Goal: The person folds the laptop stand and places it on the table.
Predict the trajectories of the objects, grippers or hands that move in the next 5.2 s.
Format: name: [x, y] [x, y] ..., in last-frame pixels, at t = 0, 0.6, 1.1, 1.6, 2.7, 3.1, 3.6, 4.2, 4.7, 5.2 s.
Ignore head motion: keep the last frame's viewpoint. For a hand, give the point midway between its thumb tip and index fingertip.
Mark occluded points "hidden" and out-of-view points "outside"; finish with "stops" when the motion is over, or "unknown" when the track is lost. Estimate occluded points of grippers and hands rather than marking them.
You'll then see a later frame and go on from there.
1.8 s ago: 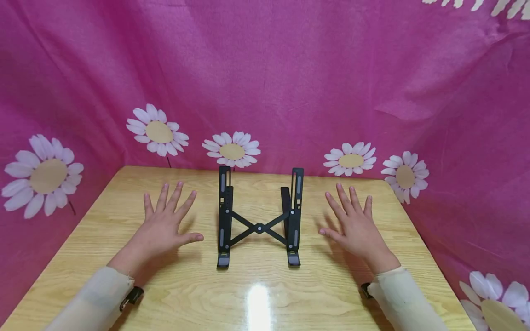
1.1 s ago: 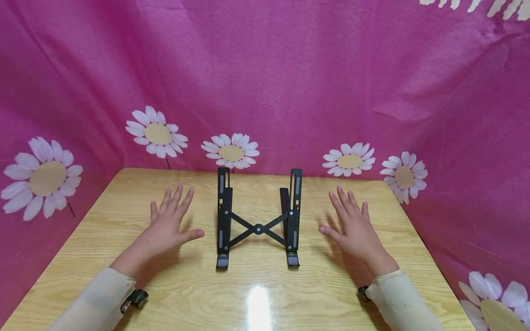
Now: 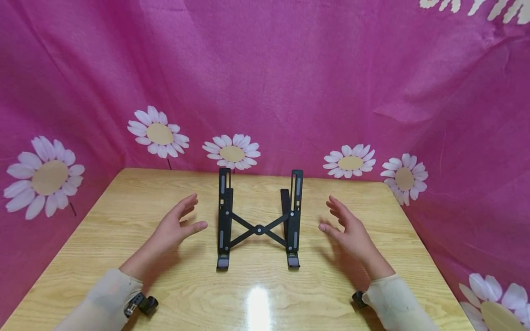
left hand: [208, 206] [213, 210] [217, 214] [222, 218] [227, 219] [229, 219] [231, 219] [235, 219] [240, 220] [243, 220]
right hand: [324, 207] [319, 211] [312, 214] [305, 219] [300, 222] [299, 221] [297, 222] [294, 222] [290, 222] [287, 223]

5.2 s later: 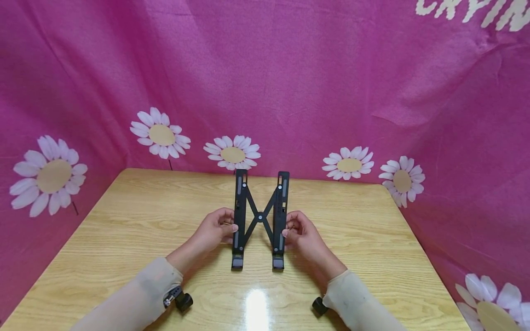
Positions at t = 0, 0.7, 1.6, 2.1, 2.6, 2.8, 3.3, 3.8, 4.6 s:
left hand: [243, 220] [248, 221] [253, 220] [255, 220] [257, 220] [257, 220] [259, 219] [259, 219] [259, 244]
right hand: [286, 223] [282, 224] [279, 224] [277, 223] [276, 223] [276, 223] [275, 223] [275, 223] [282, 178]

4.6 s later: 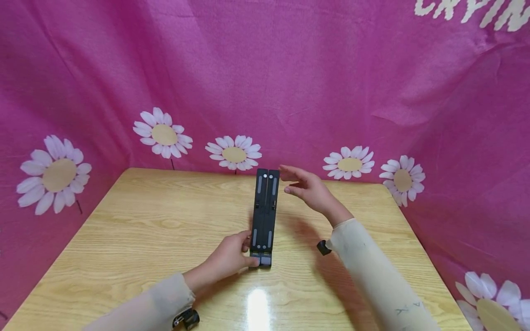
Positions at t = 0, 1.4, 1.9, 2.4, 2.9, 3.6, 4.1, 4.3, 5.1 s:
black folding laptop stand: [264, 215] [271, 214] [274, 211] [274, 209] [270, 213] stops
left hand: [261, 243] [259, 237] [257, 233] [262, 237] [253, 232] [243, 224] [271, 196] [280, 186] [293, 182]
right hand: [284, 177] [288, 176] [295, 177] [290, 176] [290, 178] [289, 180] [305, 202] [308, 210] [305, 214]

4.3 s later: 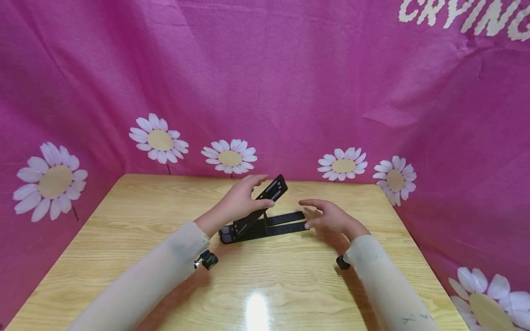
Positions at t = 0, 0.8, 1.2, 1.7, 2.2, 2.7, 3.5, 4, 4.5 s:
left hand: [275, 188] [288, 183] [286, 181] [285, 182] [283, 183] [280, 183] [276, 186] [274, 186] [269, 185]
right hand: [303, 211] [301, 215] [302, 221] [303, 226] [301, 234] [301, 230] [294, 234] [288, 238] [281, 238]

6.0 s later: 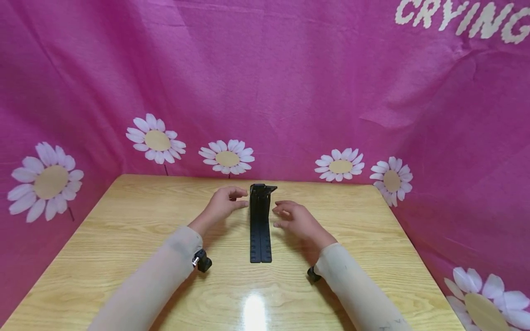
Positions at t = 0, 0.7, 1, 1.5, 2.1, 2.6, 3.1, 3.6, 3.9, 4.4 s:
left hand: [252, 197] [259, 204] [259, 204] [259, 204] [259, 196] [260, 191] [261, 197] [260, 203] [261, 207] [261, 214]
right hand: [276, 216] [272, 207] [271, 208] [271, 207] [270, 200] [270, 194] [269, 199] [271, 203] [270, 206] [269, 213]

